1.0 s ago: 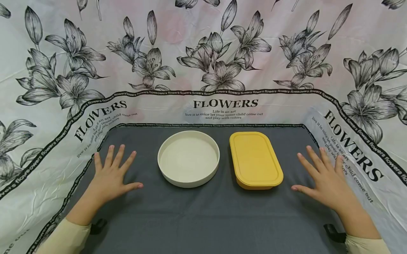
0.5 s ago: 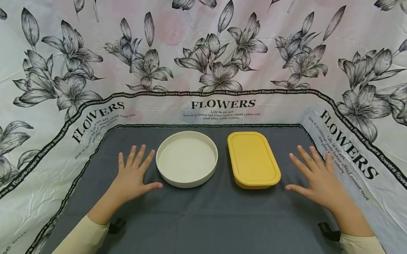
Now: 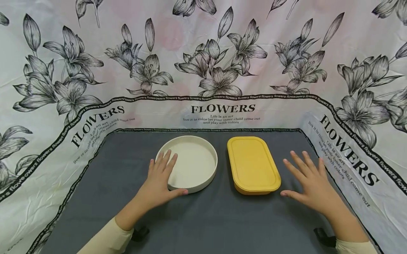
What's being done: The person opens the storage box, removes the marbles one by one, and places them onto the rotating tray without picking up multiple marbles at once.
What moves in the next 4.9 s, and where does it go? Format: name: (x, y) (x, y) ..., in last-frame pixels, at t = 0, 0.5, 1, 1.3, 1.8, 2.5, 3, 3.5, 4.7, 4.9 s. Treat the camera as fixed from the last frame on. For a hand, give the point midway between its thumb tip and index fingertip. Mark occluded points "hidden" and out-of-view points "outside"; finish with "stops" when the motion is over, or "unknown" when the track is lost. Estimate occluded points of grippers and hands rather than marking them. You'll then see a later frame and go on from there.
right hand: (284, 177) (282, 176) (277, 175) (271, 177) (264, 179) (258, 183) (255, 186) (254, 186) stops

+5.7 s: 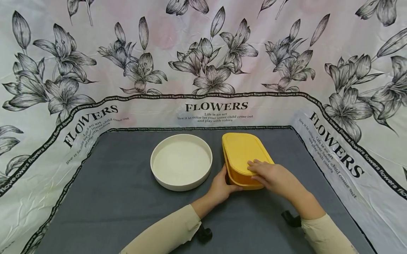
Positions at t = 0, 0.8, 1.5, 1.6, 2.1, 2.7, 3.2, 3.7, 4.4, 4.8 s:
yellow plastic box lid: (247, 153) (252, 144) (259, 139) (262, 138) (276, 135) (292, 140) (293, 150) (292, 154) (292, 160) (291, 161)
right hand: (252, 173) (264, 161) (277, 152) (279, 151) (295, 146) (312, 148) (312, 157) unknown

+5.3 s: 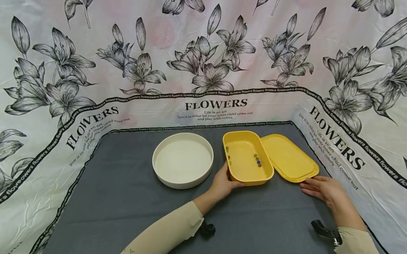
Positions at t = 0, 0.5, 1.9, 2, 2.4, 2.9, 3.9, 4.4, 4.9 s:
left hand: (242, 169) (242, 169) (203, 159) (197, 159) (175, 162) (163, 164) (164, 167) stops
right hand: (307, 177) (311, 177) (284, 153) (281, 153) (268, 147) (252, 142) (234, 144) (231, 149) (231, 155)

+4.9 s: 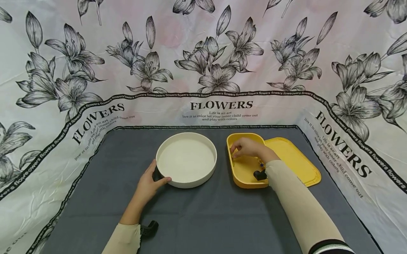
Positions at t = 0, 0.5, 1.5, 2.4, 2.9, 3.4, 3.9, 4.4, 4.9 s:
small brownish glass marble: (233, 158) (233, 158) (233, 145) (212, 142) (198, 141) (185, 146) (181, 149) (179, 151) (181, 164)
right hand: (235, 156) (235, 159) (235, 144) (215, 142) (203, 141) (193, 145) (191, 148) (190, 150) (193, 145)

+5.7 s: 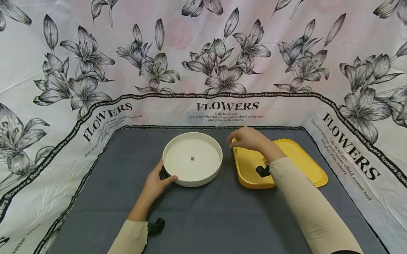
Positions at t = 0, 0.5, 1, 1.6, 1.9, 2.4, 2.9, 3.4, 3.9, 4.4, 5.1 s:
small green glass marble: (236, 151) (236, 151) (236, 151) (237, 151) (236, 150) (237, 146) (235, 142) (226, 140) (210, 137) (190, 140) (177, 148)
right hand: (230, 145) (238, 149) (239, 152) (239, 153) (239, 151) (239, 147) (238, 143) (229, 140) (216, 137) (201, 140) (194, 145)

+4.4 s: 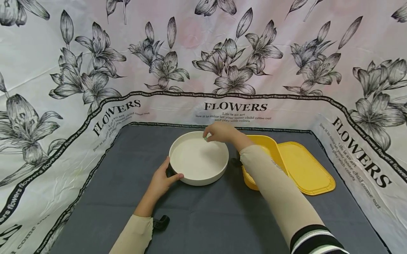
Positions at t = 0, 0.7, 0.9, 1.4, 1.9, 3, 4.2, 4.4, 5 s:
small green glass marble: (206, 139) (196, 146) (200, 159) stops
right hand: (208, 140) (201, 144) (202, 143) (214, 141) (227, 141) (243, 143) (246, 147) (246, 147) (245, 151)

